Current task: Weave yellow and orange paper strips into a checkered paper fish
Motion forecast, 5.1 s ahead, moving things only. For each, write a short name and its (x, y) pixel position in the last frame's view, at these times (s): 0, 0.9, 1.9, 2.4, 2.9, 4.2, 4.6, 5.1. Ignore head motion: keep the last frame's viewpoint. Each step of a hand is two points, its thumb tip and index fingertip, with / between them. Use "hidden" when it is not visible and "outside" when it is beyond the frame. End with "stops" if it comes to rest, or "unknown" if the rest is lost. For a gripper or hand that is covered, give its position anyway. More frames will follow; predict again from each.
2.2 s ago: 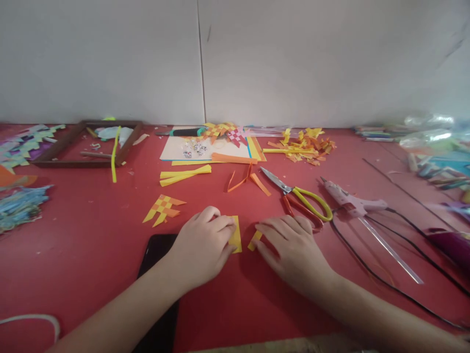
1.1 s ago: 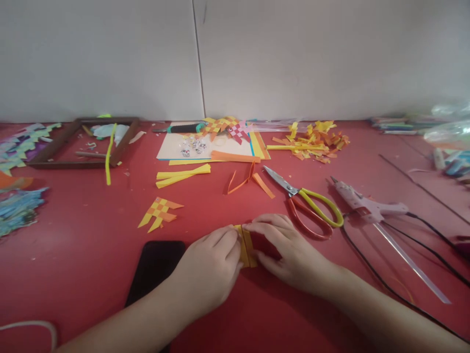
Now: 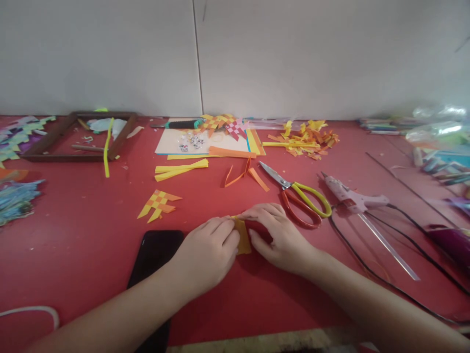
right hand: (255, 230)/(241, 218) (245, 236)/(239, 221) (240, 220)/(241, 219) (242, 220)/(241, 219) (242, 216)/(244, 221) (241, 217)/(241, 220) (240, 215)/(243, 222) (237, 217)/(236, 210)

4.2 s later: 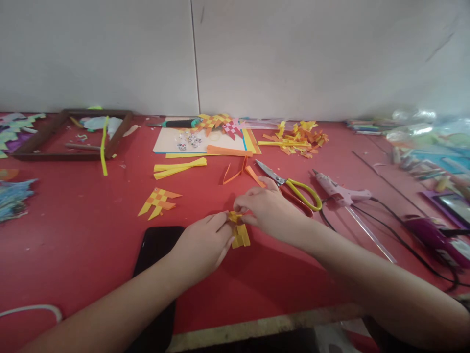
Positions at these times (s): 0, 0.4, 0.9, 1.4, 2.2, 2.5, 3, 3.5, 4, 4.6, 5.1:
long creased yellow paper strip: (237, 224) (238, 224) (238, 225) (239, 227) (241, 225) (241, 225) (241, 217) (233, 207) stops
long orange paper strip: (231, 177) (231, 177) (231, 177) (231, 177) (231, 177) (231, 177) (231, 177) (231, 177) (231, 177) (231, 167) (234, 195)
left hand: (229, 235)/(235, 227) (229, 235)/(233, 230) (228, 236)/(234, 231) (230, 235)/(235, 229) (228, 235)/(233, 231) (228, 235)/(234, 232) (228, 235)/(233, 232) (227, 234)/(233, 228) (229, 234)/(232, 230) (230, 233)/(238, 226) (227, 220)/(214, 189)
right hand: (240, 212)/(239, 215) (239, 211)/(241, 217) (236, 212)/(235, 206) (245, 214)/(236, 208) (244, 214)/(236, 206) (249, 214)/(238, 209) (240, 212)/(233, 211) (235, 205)/(236, 202) (240, 216)/(232, 215) (232, 168)/(229, 169) (250, 199)/(236, 206)

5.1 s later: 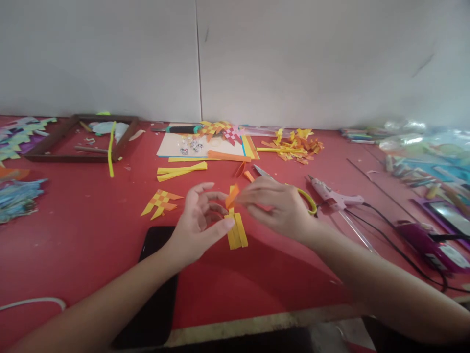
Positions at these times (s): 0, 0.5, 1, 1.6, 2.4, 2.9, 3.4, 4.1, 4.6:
long orange paper strip: (233, 196) (228, 214) stops
left hand: (226, 220)/(214, 191) (220, 211)/(215, 199) (218, 214)/(218, 204) (219, 222)/(224, 218) (244, 265)/(232, 229) (245, 271)/(233, 228) (249, 275)/(236, 227) (250, 280)/(240, 229) (249, 285)/(239, 231)
right hand: (247, 200)/(234, 206) (244, 222)/(238, 216) (245, 216)/(241, 215) (244, 218)/(238, 218) (244, 214)/(238, 214) (243, 217)/(238, 215) (241, 219)/(236, 217) (242, 218)/(236, 219) (245, 210)/(241, 211)

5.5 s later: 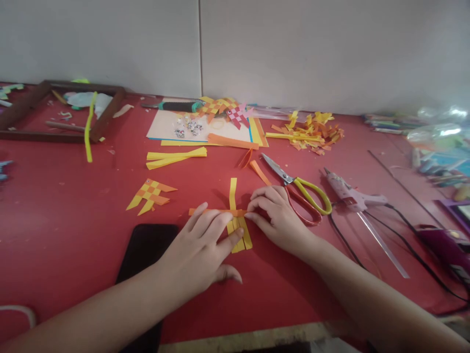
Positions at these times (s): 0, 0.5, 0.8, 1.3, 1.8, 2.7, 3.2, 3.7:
long orange paper strip: (229, 213) (232, 223) (235, 226) (237, 229) (234, 218) (247, 190) stops
pink hot glue gun: (348, 193) (348, 193) (348, 193) (348, 193) (348, 193) (348, 193) (404, 175) (298, 200)
left hand: (244, 283)/(239, 231) (242, 282)/(239, 231) (242, 282)/(240, 232) (242, 280)/(236, 233) (241, 280)/(235, 233) (245, 288)/(242, 231) (242, 295)/(240, 230) (249, 313)/(238, 232)
right hand: (248, 211)/(250, 213) (250, 211)/(247, 216) (255, 214)/(251, 220) (250, 220)/(247, 224) (257, 213)/(254, 220) (362, 187)/(352, 188) (363, 180)/(351, 162) (303, 211)/(299, 214)

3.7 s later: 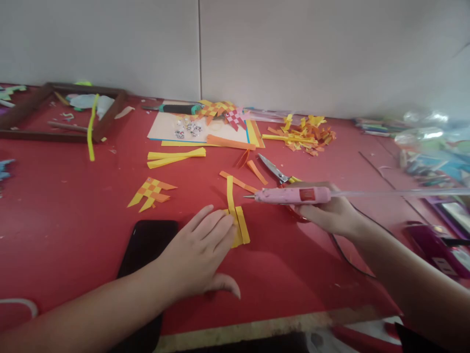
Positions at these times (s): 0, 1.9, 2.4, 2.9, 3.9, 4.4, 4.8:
folded yellow paper strip: (243, 225) (243, 225) (243, 225) (243, 225) (243, 225) (252, 232) hidden
long orange paper strip: (244, 185) (244, 185) (244, 185) (244, 185) (198, 189) (226, 165) (224, 193)
pink hot glue gun: (292, 196) hidden (334, 177) (335, 182) (339, 192) stops
left hand: (247, 303)/(236, 227) (249, 311)/(237, 237) (247, 307)/(238, 237) (235, 253)/(239, 235) (213, 198)/(216, 188) (234, 217)/(232, 185) (222, 219)/(226, 219)

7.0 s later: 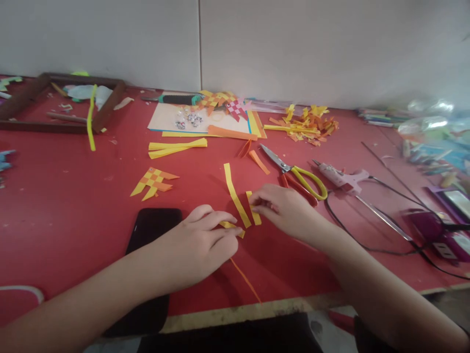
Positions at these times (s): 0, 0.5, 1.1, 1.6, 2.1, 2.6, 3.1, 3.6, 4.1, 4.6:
folded yellow paper strip: (253, 208) (250, 195) stops
folded yellow paper strip: (232, 228) (230, 227) (229, 228) (229, 228) (222, 227) (229, 232) (249, 198) (254, 198) (245, 210) (242, 216)
long orange paper strip: (238, 269) (236, 270) (220, 217) (106, 132) (209, 207) (200, 205) (210, 207) (215, 192) (223, 208) (225, 208)
left hand: (225, 240)/(224, 254) (223, 242)/(219, 256) (210, 209)/(206, 210) (142, 144)/(132, 137) (193, 191)/(219, 191) (201, 192)/(206, 176) (205, 204)/(209, 206) (214, 201)/(220, 195) (226, 216)/(226, 200) (230, 224)/(233, 205)
right hand: (260, 204)/(253, 208) (270, 227)/(243, 228) (253, 234)/(250, 239) (268, 221)/(262, 227) (228, 226)/(230, 224) (242, 223)/(238, 231) (255, 200)/(260, 204) (259, 202)/(258, 185) (253, 207)/(247, 201) (248, 212)/(240, 209)

